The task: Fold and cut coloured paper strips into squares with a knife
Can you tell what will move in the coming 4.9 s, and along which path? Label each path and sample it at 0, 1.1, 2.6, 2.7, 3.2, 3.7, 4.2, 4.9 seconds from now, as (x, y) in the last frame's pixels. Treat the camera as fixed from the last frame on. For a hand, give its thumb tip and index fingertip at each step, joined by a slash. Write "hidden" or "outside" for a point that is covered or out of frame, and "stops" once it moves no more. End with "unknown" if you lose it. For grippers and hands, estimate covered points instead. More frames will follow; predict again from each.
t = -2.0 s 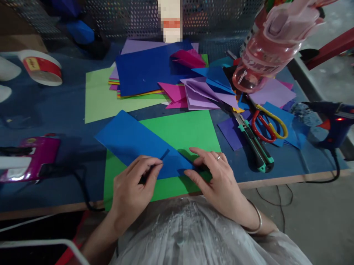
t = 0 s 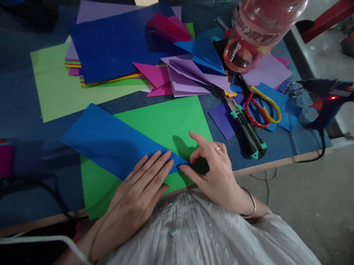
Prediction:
blue paper strip: (120, 146) (121, 152) (130, 149) (130, 149) (130, 148) (127, 157) (127, 160) (124, 160)
left hand: (164, 183)/(177, 162) (157, 178)/(172, 160) (159, 171)/(153, 163) (161, 170)/(156, 161) (162, 169)/(157, 156) (158, 184)/(186, 171) (158, 191)/(186, 174) (159, 190)/(182, 173)
right hand: (184, 162)/(186, 134) (190, 167)/(185, 144) (190, 172)/(186, 151) (190, 172)/(186, 150) (190, 170)/(186, 146) (190, 169)/(186, 144) (186, 173)/(195, 142) (198, 168)/(195, 142)

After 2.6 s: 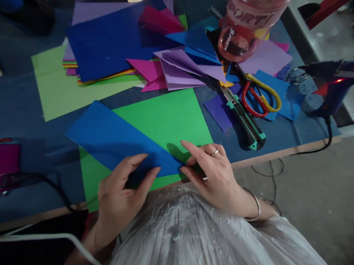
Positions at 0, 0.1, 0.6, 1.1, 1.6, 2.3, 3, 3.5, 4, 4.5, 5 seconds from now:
blue paper strip: (123, 142) (122, 142) (123, 141) (119, 150) (120, 153) (118, 153) (106, 156) (114, 157) (115, 156) (116, 157) (114, 161)
left hand: (154, 164)/(148, 157) (156, 164)/(151, 155) (157, 163)/(151, 149) (153, 177)/(181, 163) (154, 185)/(181, 167) (155, 183)/(178, 166) (160, 186)/(175, 170) (160, 195)/(166, 180) (166, 190)/(169, 176) (160, 193)/(167, 180) (133, 204)/(133, 194)
right hand: (185, 165)/(179, 142) (185, 164)/(179, 142) (185, 163)/(180, 138) (185, 162)/(179, 136) (181, 166)/(189, 134) (194, 161)/(189, 134) (188, 181)/(169, 169) (177, 184)/(168, 176) (178, 182)/(169, 176) (180, 179)/(168, 176) (180, 179)/(163, 177)

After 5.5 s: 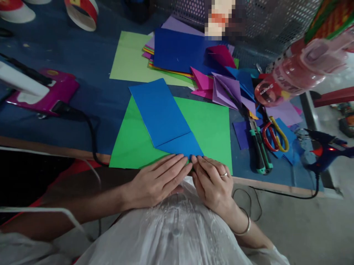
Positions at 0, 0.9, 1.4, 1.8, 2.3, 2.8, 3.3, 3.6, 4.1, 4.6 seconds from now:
left hand: (184, 186)/(191, 166) (171, 174)/(163, 158) (180, 175)/(177, 165) (191, 177)/(189, 164) (172, 170)/(168, 160) (180, 165)/(179, 158) (185, 175)/(189, 161) (170, 167)/(172, 158) (158, 160)/(158, 152) (163, 158)/(168, 149)
right hand: (195, 169)/(191, 158) (193, 168)/(190, 159) (192, 169)/(190, 160) (194, 168)/(189, 160) (203, 168)/(198, 161) (208, 171)/(200, 164) (188, 168)/(181, 160) (193, 166)/(185, 160) (209, 171)/(204, 168) (205, 165)/(202, 153)

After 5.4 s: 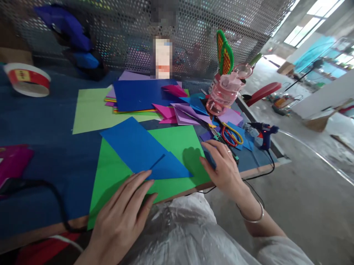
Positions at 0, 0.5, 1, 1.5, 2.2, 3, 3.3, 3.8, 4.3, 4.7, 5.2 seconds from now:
blue paper strip: (143, 152) (144, 152) (141, 154) (146, 151) (122, 139) (152, 165) (155, 162) (154, 159) (153, 155) (152, 153) (150, 152)
left hand: (150, 190)/(153, 181) (158, 188)/(162, 174) (117, 186)/(114, 164) (108, 177)/(111, 163) (139, 173)/(141, 154) (133, 189)/(125, 182) (146, 187)/(147, 189) (146, 184)/(147, 183) (146, 180)/(143, 186) (141, 176)/(142, 185) (128, 187)/(139, 172)
right hand: (202, 157)/(199, 144) (202, 164)/(197, 154) (167, 180)/(165, 159) (165, 171)/(167, 149) (171, 170)/(167, 151) (182, 185)/(170, 185) (180, 186)/(169, 185) (181, 180)/(169, 179) (174, 175)/(173, 171) (170, 164)/(173, 157) (170, 163)/(172, 152)

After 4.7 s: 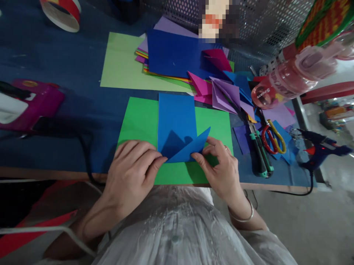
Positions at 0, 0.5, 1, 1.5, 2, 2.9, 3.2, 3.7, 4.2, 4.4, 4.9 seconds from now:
blue paper strip: (178, 132) (177, 130) (177, 130) (175, 130) (172, 129) (161, 130) (161, 131) (160, 132) stops
left hand: (163, 155)/(162, 163) (149, 162)/(164, 152) (190, 198)/(189, 164) (191, 197)/(188, 163) (189, 192)/(187, 163) (188, 174)/(178, 150) (187, 173)/(179, 140) (190, 176)/(181, 140) (188, 175)/(178, 148) stops
right hand: (195, 151)/(199, 143) (194, 149)/(198, 138) (192, 148)/(197, 137) (191, 148)/(194, 133) (187, 147)/(197, 131) (186, 149)/(185, 137) (185, 149)/(184, 137) (183, 148)/(182, 132) (184, 147)/(181, 131) stops

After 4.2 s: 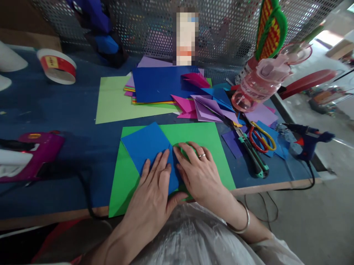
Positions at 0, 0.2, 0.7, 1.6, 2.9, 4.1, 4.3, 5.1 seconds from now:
blue paper strip: (152, 153) (152, 153) (152, 154) (154, 158) (155, 158) (155, 161) (160, 164) (178, 155)
green and black utility knife: (252, 152) (252, 152) (252, 152) (252, 152) (252, 152) (252, 152) (248, 150) (233, 174)
left hand: (187, 192)/(174, 166) (188, 193)/(174, 166) (189, 193)/(173, 164) (170, 217)/(173, 195) (170, 218)/(167, 195) (152, 223)/(166, 208) (149, 205)/(167, 194) (183, 164)/(177, 154)
right hand: (179, 164)/(174, 149) (178, 164)/(173, 149) (178, 166)/(172, 151) (167, 185)/(174, 152) (169, 190)/(154, 166) (206, 164)/(193, 149) (245, 153)/(240, 144) (245, 184)/(234, 165)

